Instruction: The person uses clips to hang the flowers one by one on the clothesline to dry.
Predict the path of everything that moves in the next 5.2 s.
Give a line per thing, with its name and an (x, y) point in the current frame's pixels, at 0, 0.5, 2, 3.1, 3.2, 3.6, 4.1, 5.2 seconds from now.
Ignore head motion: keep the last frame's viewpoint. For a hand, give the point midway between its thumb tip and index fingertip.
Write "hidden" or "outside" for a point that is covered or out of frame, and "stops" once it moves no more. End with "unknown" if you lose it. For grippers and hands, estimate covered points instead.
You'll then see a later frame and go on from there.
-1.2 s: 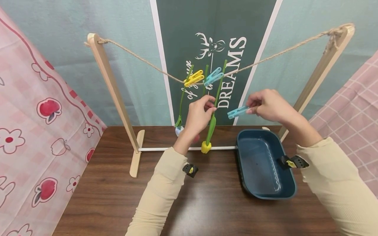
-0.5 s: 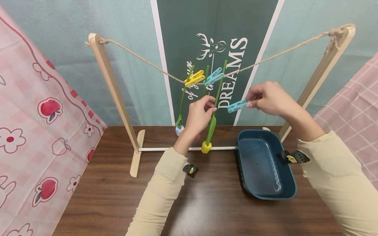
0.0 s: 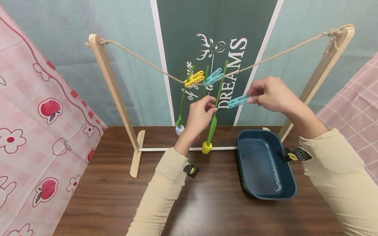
light blue clothespin: (239, 101) (239, 96) (238, 79) (237, 69) (237, 69) (237, 70) (238, 74) (239, 75)
right hand: (254, 98) (255, 93) (255, 75) (255, 61) (255, 61) (255, 63) (255, 65) (254, 69)

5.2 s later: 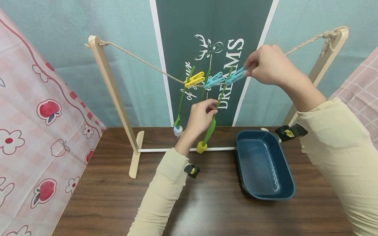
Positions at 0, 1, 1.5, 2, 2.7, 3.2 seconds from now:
yellow tulip with green stem: (216, 111) (216, 109) (219, 104) (218, 103) (218, 101) (218, 104)
left hand: (222, 106) (221, 106) (221, 107) (218, 109) (214, 112) unknown
right hand: (251, 70) (252, 67) (254, 69) (254, 80) (256, 90) unknown

